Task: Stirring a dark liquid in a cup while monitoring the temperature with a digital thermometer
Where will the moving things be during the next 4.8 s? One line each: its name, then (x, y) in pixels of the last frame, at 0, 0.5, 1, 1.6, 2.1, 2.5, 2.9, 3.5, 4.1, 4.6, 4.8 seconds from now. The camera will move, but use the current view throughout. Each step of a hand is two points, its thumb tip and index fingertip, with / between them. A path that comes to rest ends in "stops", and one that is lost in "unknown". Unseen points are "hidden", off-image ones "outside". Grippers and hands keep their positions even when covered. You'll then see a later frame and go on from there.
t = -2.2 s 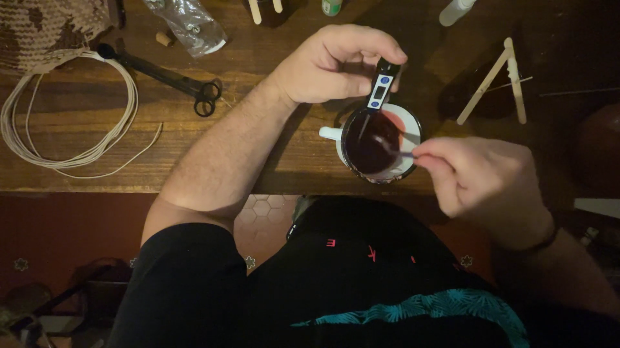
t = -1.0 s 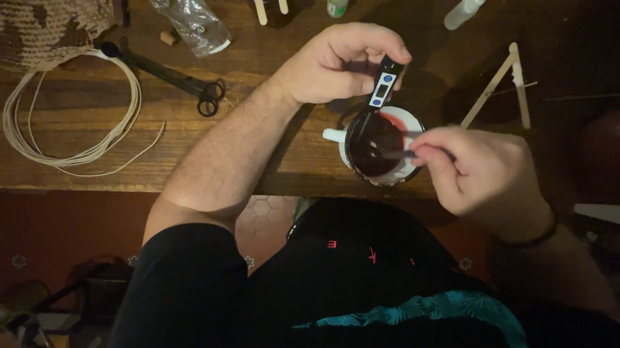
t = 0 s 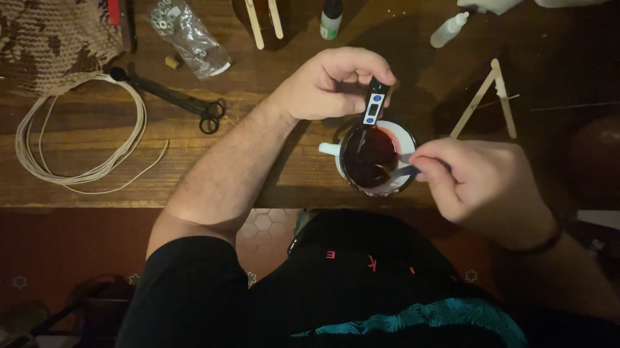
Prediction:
black and white digital thermometer: (373, 109) (366, 100) (362, 90) (362, 86) (362, 86) (361, 80) (360, 71) (357, 72) (359, 78) (370, 98) (372, 110)
metal spoon: (410, 170) (427, 150) (418, 158) (460, 160) (457, 163) (447, 164) (441, 166) (427, 172) (421, 169) (412, 160) (405, 161)
left hand: (369, 108)/(388, 80) (360, 98)/(378, 68) (353, 87)/(369, 52) (353, 84)/(367, 49) (353, 84)/(367, 48) (350, 79)/(362, 40) (350, 71)/(359, 29) (348, 75)/(356, 32) (349, 79)/(360, 40) (363, 98)/(380, 68) (366, 106)/(386, 78)
right hand: (423, 155)/(414, 158) (452, 136)/(438, 141) (448, 143)/(431, 152) (527, 150)/(506, 158) (522, 151)/(500, 160) (501, 158)/(484, 159) (485, 157)/(468, 162) (469, 164)/(454, 160) (456, 165)/(443, 162) (434, 163)/(431, 155) (426, 164)/(421, 157)

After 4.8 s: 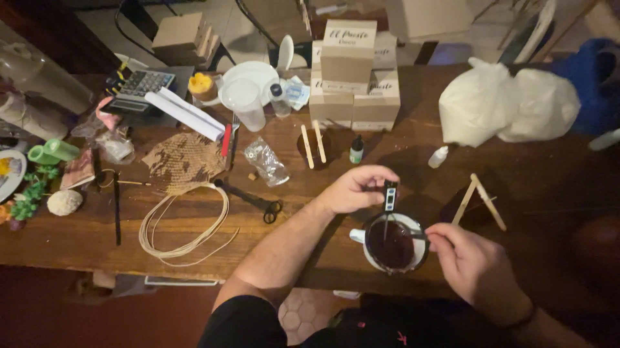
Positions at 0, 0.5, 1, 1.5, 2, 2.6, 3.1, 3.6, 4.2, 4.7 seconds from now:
black and white digital thermometer: (389, 199) (394, 206) (393, 208) (392, 209) (393, 211) (390, 207) (384, 211) stops
metal spoon: (418, 235) (409, 239) (397, 238) (403, 250) (403, 235) (406, 225) (409, 235) (397, 232) (398, 234) (406, 237)
left hand: (385, 197)/(397, 179) (388, 205)/(402, 189) (389, 206)/(401, 190) (387, 206)/(403, 191) (387, 210)/(403, 197) (385, 207)/(402, 191) (382, 212)/(399, 189) stops
right hand: (434, 237)/(429, 231) (417, 241)/(414, 236) (404, 234)/(400, 233) (412, 233)/(412, 235) (410, 230)/(404, 228) (421, 226)/(415, 220) (426, 229)/(420, 226) (412, 226)/(407, 223) (413, 228)/(407, 226) (420, 228)/(415, 226)

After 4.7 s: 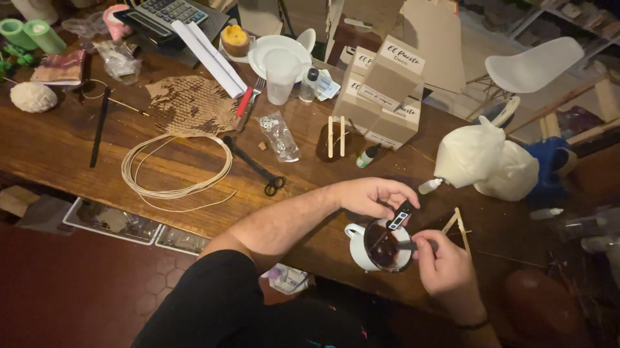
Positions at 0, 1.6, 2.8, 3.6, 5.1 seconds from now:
black and white digital thermometer: (398, 220) (400, 219) (397, 207) (397, 207) (395, 216)
left hand: (395, 219)/(418, 207) (395, 218)/(419, 205) (394, 206)/(414, 193) (392, 205)/(413, 194) (390, 213)/(411, 201)
right hand: (420, 242)/(414, 239) (493, 335)/(491, 302) (427, 245)/(422, 246) (419, 248)/(414, 249) (414, 251)/(411, 246)

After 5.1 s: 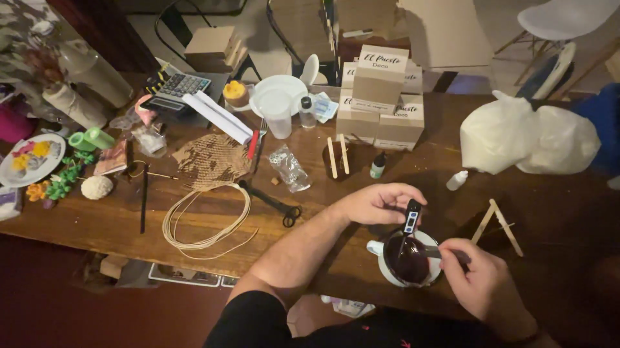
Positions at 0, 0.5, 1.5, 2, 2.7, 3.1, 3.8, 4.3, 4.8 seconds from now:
metal spoon: (432, 252) (436, 253) (435, 254) (434, 254) (424, 262) (424, 247) (432, 253) stops
right hand: (445, 256)/(441, 251) (448, 258)/(444, 252) (449, 258)/(444, 255) (447, 256)/(442, 254) (436, 262)/(430, 257) (437, 256)/(430, 252) (443, 256)/(439, 254) stops

